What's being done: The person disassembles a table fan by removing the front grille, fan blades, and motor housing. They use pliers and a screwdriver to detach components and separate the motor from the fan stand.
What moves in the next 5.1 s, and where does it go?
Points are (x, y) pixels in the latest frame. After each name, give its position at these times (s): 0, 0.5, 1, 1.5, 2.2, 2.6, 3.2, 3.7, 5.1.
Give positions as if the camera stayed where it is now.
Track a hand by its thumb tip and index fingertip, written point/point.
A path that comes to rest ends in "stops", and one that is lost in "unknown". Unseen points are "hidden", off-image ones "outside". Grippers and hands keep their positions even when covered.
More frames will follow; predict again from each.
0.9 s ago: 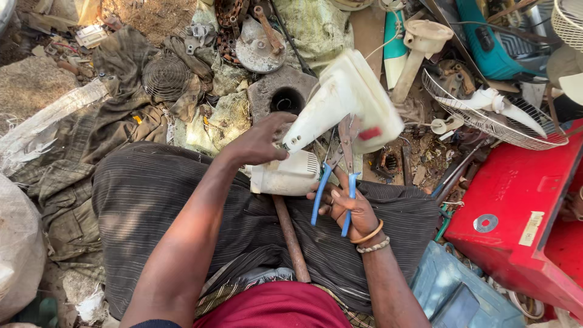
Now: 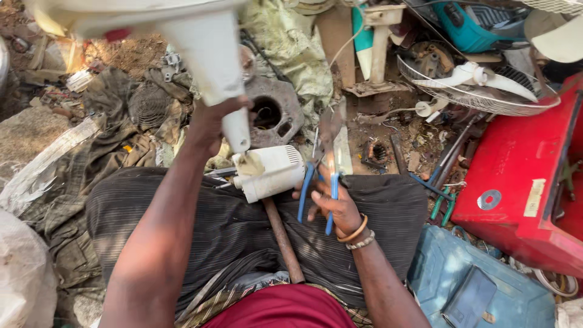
white plastic fan stand with red buttons: (196, 36) (160, 92) (136, 80) (110, 95) (111, 94) (128, 96) (149, 70) (191, 112) (179, 131)
blue-handled cutting pliers: (323, 159) (257, 188) (220, 191) (224, 190) (229, 190) (226, 194) (305, 159) hidden (312, 155)
white vented fan motor housing: (270, 172) (253, 171) (247, 160) (239, 159) (250, 157) (246, 169) stops
left hand: (243, 106)/(242, 95) (199, 112)/(211, 116) (191, 102)/(203, 103) (180, 109)/(185, 103) (177, 112)/(193, 109) (156, 104)/(184, 100) (192, 124)/(209, 124) (180, 189)/(215, 172) (191, 129)/(184, 124)
right hand: (316, 194)/(309, 168) (259, 228)/(250, 203) (215, 233)/(219, 209) (225, 214)/(225, 203) (225, 205)/(217, 211) (215, 217)/(219, 220) (304, 155)/(317, 145) (247, 131)/(241, 128) (316, 169)/(320, 149)

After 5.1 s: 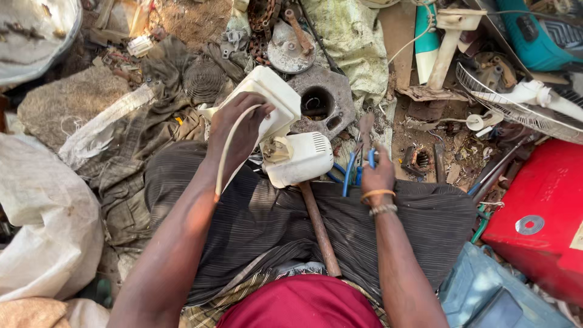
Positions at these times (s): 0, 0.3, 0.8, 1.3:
white plastic fan stand with red buttons: (260, 109) (265, 107) (278, 104) (277, 98)
blue-handled cutting pliers: (363, 150) (348, 170) (285, 166) (282, 162)
left hand: (272, 108)/(265, 103) (280, 105)/(271, 103) (284, 113)/(282, 110) (283, 112)/(277, 110)
right hand: (365, 164)/(372, 145) (333, 199)/(326, 175) (285, 201)/(259, 174) (288, 188)/(259, 171)

